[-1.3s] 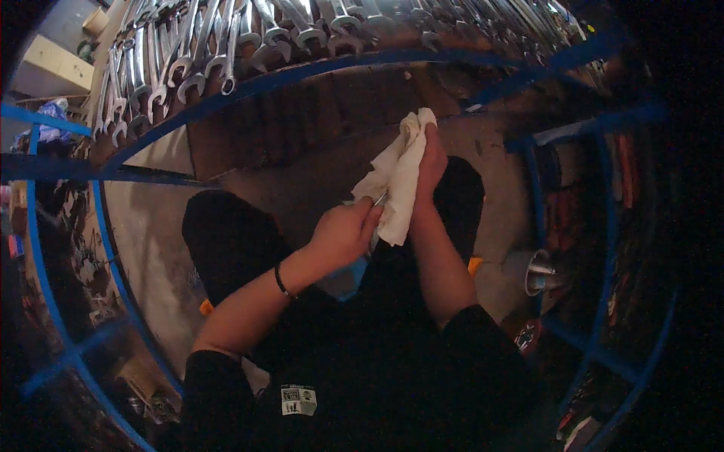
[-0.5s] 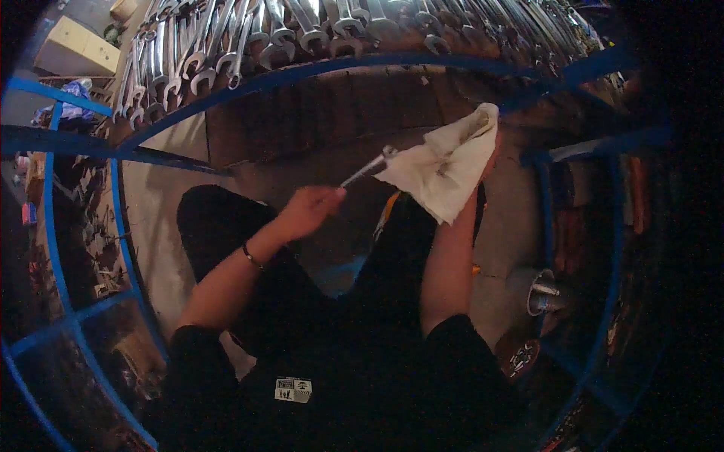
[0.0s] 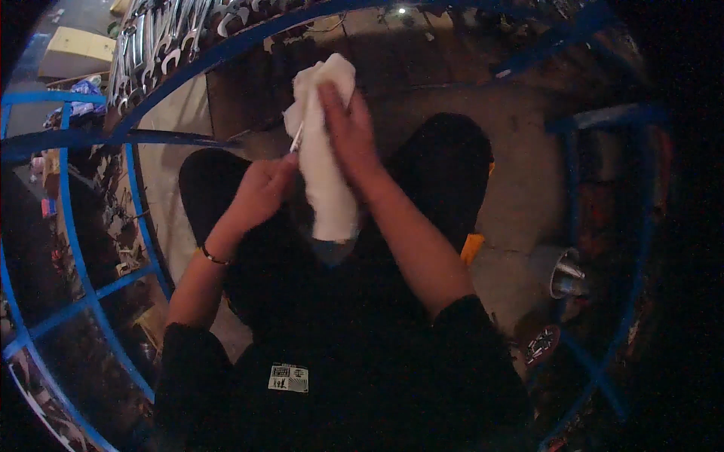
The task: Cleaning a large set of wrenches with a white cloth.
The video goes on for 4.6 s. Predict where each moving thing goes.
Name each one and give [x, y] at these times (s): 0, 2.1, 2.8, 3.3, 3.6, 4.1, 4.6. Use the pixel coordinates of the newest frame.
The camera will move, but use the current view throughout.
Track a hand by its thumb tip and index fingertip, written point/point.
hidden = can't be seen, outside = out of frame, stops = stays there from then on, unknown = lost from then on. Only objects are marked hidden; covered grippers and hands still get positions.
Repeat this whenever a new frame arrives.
white cloth: [322, 147] [387, 95] [402, 99] [403, 96] [389, 100] [381, 130] [367, 147]
small chrome wrench: hidden hidden hidden hidden hidden [314, 71] [305, 87]
right hand: [325, 84]/[326, 82] [371, 69]/[394, 66] [413, 51]/[411, 58] [403, 54]/[409, 55] [417, 57]/[395, 65] [415, 45]/[371, 38] [345, 103]/[355, 114]

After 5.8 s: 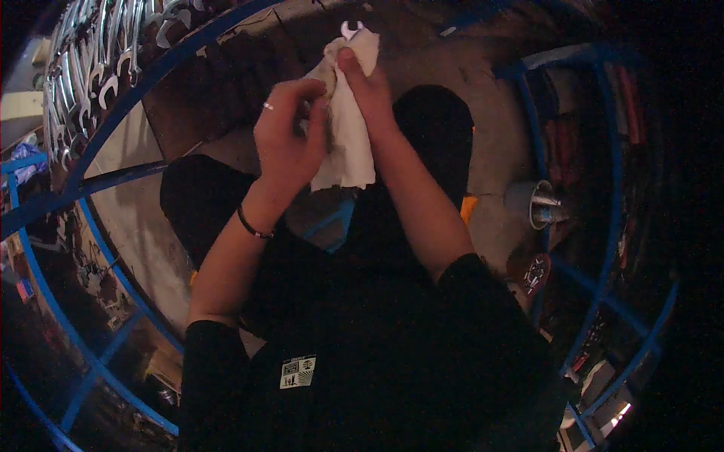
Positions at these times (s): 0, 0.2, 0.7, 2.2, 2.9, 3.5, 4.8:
white cloth: [344, 119] [347, 101] [351, 102] [368, 98] [359, 95] [352, 96] [366, 92]
small chrome wrench: [337, 70] [339, 87] [345, 77] [350, 86] [341, 85] [338, 87] [349, 80]
left hand: [321, 96]/[317, 86] [327, 104]/[320, 95] [332, 120]/[330, 98] [323, 96]/[314, 106] [322, 96]/[311, 110] [318, 96]/[310, 108] [326, 103]/[316, 109]
right hand: [340, 54]/[334, 63] [347, 55]/[353, 44] [367, 48]/[357, 55] [389, 54]/[387, 50] [375, 55]/[375, 50] [375, 60]/[376, 54] [400, 52]/[397, 45]

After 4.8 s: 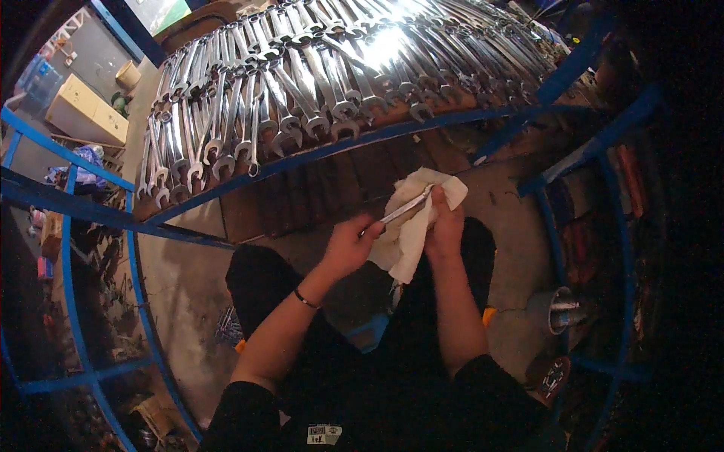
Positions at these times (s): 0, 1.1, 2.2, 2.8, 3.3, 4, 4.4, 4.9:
white cloth: [411, 220] [418, 217] [375, 233] [345, 232] [341, 225] [355, 224] stops
small chrome wrench: [399, 210] [307, 212] hidden hidden hidden hidden hidden hidden
left hand: [381, 226]/[372, 230] [287, 239]/[284, 247] [273, 341]/[274, 343] [276, 342]/[277, 345] [205, 301]/[206, 307] unknown
right hand: [438, 188]/[436, 181] [453, 188]/[446, 181] [381, 202]/[384, 196] [346, 201]/[350, 196] [378, 185]/[352, 186] [408, 180]/[358, 177] [413, 176]/[361, 173] [413, 174]/[364, 169]

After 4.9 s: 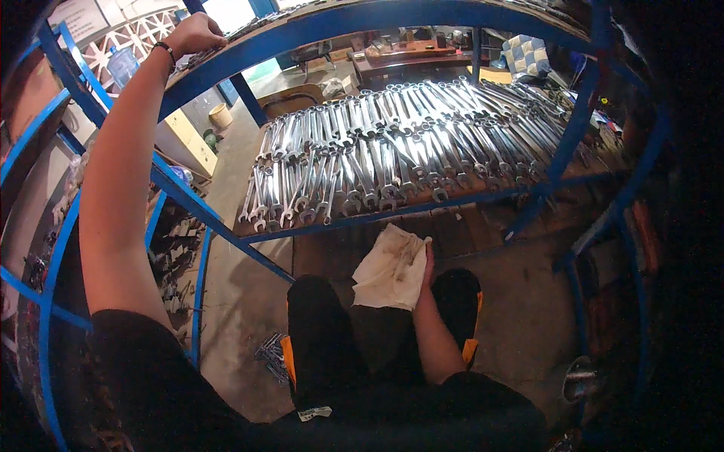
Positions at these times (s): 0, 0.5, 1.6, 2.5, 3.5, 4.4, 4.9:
white cloth: [391, 269] [392, 269] [447, 276] [432, 269] [398, 285] [393, 297] [388, 308]
small chrome combination wrench: hidden [217, 19] [423, 280] [417, 243] [388, 256] [381, 253] [379, 251]
left hand: [222, 39]/[216, 38] [205, 29]/[205, 27] [411, 290]/[411, 283] [397, 262]/[401, 276] [384, 245]/[385, 239] [379, 246]/[380, 244] [375, 240]/[378, 236]
right hand: [433, 238]/[400, 232] [436, 239]/[401, 232] [477, 238]/[465, 239] [454, 241]/[442, 244] [391, 263]/[393, 263] [386, 269]/[384, 274] [380, 280]/[383, 283]

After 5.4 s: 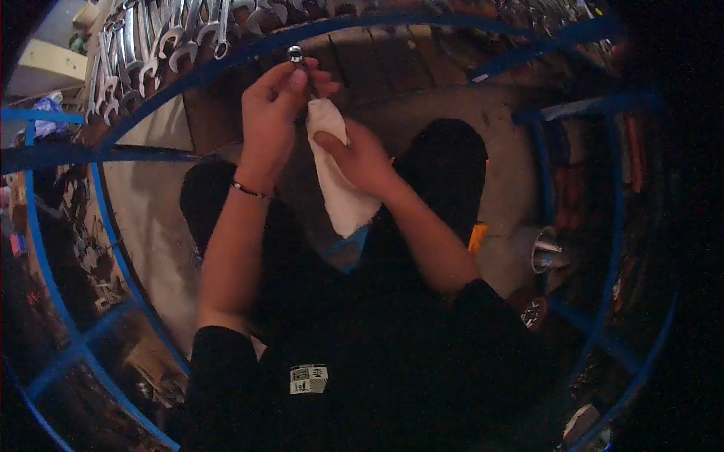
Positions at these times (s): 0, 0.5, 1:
white cloth: [338, 172] [337, 194] [360, 176]
small chrome combination wrench: [312, 93] [296, 97] [341, 72]
left hand: [304, 73]/[315, 65] [285, 73]/[295, 74] [340, 68]/[368, 56]
right hand: [319, 139]/[323, 125] [314, 161]/[323, 140] [343, 142]/[349, 136]

